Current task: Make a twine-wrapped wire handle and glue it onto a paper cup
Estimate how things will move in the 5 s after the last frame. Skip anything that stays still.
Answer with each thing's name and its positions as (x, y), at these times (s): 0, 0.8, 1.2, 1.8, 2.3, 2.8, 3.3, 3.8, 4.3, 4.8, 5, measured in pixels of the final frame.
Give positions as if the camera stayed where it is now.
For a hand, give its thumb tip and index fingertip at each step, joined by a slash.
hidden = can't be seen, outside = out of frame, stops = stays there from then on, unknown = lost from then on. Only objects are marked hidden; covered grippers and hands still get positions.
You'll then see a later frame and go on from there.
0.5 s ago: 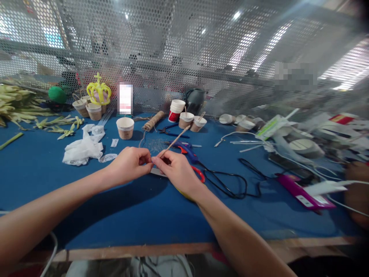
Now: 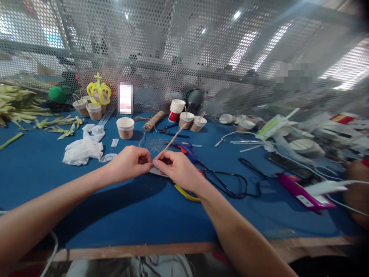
twine-wrapped wire: (167, 146) (170, 143) (171, 143) (175, 140) (173, 139) (177, 143) (178, 145) (181, 140) stops
left hand: (150, 165)/(147, 169) (148, 164)/(149, 167) (148, 165)/(147, 168) (149, 162)/(147, 167) (149, 163)/(148, 170) (151, 163)/(149, 167) (149, 161)/(147, 165) (151, 159)/(152, 162) (153, 161)/(148, 164) (151, 159)/(148, 163) (150, 158)/(151, 162)
right hand: (153, 161)/(154, 166) (155, 155)/(161, 163) (153, 158)/(153, 161) (157, 153)/(159, 158) (155, 153)/(161, 161) (155, 154)/(161, 163) (153, 157)/(154, 159) (159, 150)/(162, 155) (156, 152)/(162, 161) (153, 155)/(154, 158) (155, 152)/(157, 156)

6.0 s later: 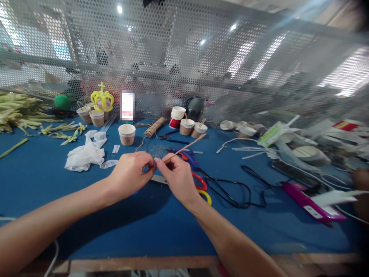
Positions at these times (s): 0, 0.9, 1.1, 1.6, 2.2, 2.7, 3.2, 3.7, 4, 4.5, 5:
twine-wrapped wire: (182, 149) (187, 148) (185, 147) (177, 143) (185, 156) (189, 156) (189, 158) (189, 155) (186, 155) (185, 155) (172, 160)
left hand: (152, 165)/(150, 171) (149, 167)/(151, 170) (152, 167)/(149, 171) (151, 164)/(148, 170) (151, 165)/(149, 168) (149, 164)/(152, 163) (149, 162)/(151, 164) (150, 163)/(153, 159) (157, 163)/(155, 160) (158, 158)/(155, 159) (157, 163)/(158, 163)
right hand: (156, 159)/(161, 168) (158, 157)/(161, 165) (157, 158)/(161, 168) (155, 161)/(156, 167) (156, 164)/(160, 168) (158, 158)/(162, 167) (156, 161)/(157, 164) (158, 158)/(161, 163) (160, 155)/(164, 160) (161, 155)/(163, 159) (160, 156)/(161, 165)

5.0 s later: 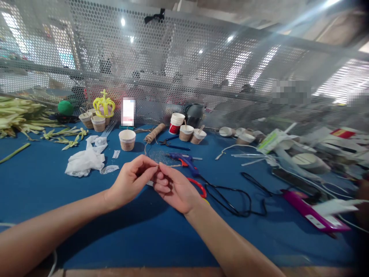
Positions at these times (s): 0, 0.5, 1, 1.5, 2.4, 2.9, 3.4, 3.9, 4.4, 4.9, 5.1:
twine-wrapped wire: (171, 166) (166, 191) (161, 202) (160, 202) (163, 196) (160, 191) (154, 193) (139, 190) (136, 184) (156, 168) (155, 168)
left hand: (156, 169)/(157, 169) (155, 161)/(153, 164) (152, 162)/(153, 163) (149, 163)/(152, 166) (147, 155)/(147, 154) (154, 165)/(154, 165) (151, 163)/(153, 165) (159, 168)/(154, 169) (158, 165)/(153, 169) (155, 166)/(156, 167) (155, 166)/(156, 167)
right hand: (159, 162)/(160, 172) (156, 170)/(157, 169) (154, 172)/(157, 174) (154, 174)/(158, 174) (154, 171)/(152, 163) (156, 171)/(152, 162) (154, 175)/(146, 158) (163, 165)/(159, 157) (160, 167)/(160, 173) stops

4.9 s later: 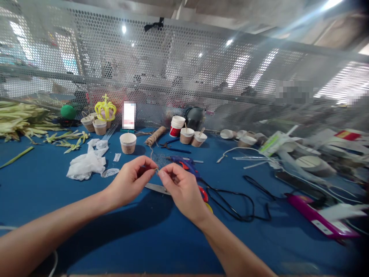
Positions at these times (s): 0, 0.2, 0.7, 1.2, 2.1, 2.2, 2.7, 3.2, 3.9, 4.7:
twine-wrapped wire: (156, 172) (156, 172) (151, 163) (128, 167) (131, 156) (133, 156) (143, 173) (147, 179) (145, 176) (164, 169)
scissors with red and yellow handles: (174, 194) (174, 194) (174, 194) (174, 194) (176, 181) (174, 181) (162, 174) (164, 176) (168, 175) (162, 188)
left hand: (155, 170)/(156, 171) (155, 170)/(156, 171) (150, 165)/(150, 166) (148, 154)/(146, 156) (139, 133)/(137, 135) (140, 132)/(138, 134) (148, 142)/(144, 145) (152, 151)/(145, 153) (150, 149)/(147, 151) (165, 167)/(163, 170)
right hand: (160, 172)/(160, 179) (159, 171)/(161, 179) (158, 171)/(156, 175) (189, 205)/(172, 185) (179, 195)/(167, 177) (176, 191)/(165, 177) (151, 179)/(158, 167) (155, 178)/(163, 166) (159, 175)/(163, 170) (164, 168)/(165, 170)

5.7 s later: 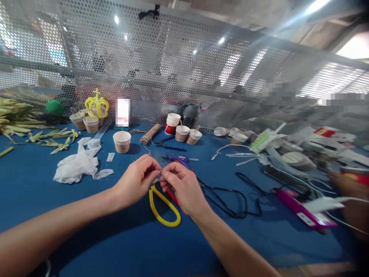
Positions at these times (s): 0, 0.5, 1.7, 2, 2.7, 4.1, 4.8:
twine-wrapped wire: (161, 172) (160, 172) (134, 174) (133, 170) stops
blue hot glue gun: (182, 161) (182, 161) (191, 149) (180, 157) (181, 165) stops
left hand: (159, 170)/(160, 174) (160, 170)/(160, 174) (151, 155)/(148, 157) (147, 150)/(144, 151) stops
right hand: (162, 172)/(164, 175) (162, 171)/(164, 175) (179, 160)/(178, 160) (168, 172)/(164, 165) (170, 169)/(168, 176) (168, 171)/(175, 186) (169, 172)/(177, 190)

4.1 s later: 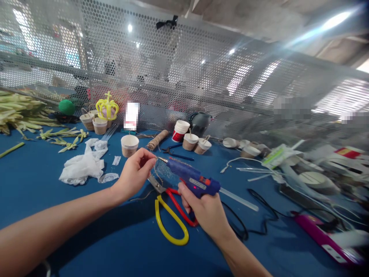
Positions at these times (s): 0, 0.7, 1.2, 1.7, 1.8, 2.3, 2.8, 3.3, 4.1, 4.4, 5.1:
twine-wrapped wire: (142, 176) (143, 177) (143, 176) (143, 177) (143, 177) (143, 177) (139, 181) (136, 183) (139, 171) (135, 194) (141, 198)
blue hot glue gun: (193, 179) (193, 181) (194, 180) (193, 181) (194, 180) (194, 181) (197, 171) (193, 173) (198, 165) (191, 175) (193, 178)
left hand: (156, 160)/(155, 161) (156, 160)/(155, 162) (156, 160)/(155, 162) (156, 160)/(155, 162) (156, 160)/(155, 162) (157, 160)/(155, 162) (157, 158)/(153, 159) (159, 156)/(153, 157) (168, 152)/(161, 153) (166, 169)/(156, 170) (169, 178)/(160, 180)
right hand: (179, 183)/(185, 200) (179, 184)/(187, 205) (180, 182)/(187, 203) (180, 183)/(185, 200) (181, 183)/(186, 202) (179, 182)/(186, 201) (183, 179)/(182, 181) (181, 181)/(179, 185) (190, 166)/(195, 179) (187, 173)/(194, 183) (182, 173)/(164, 177)

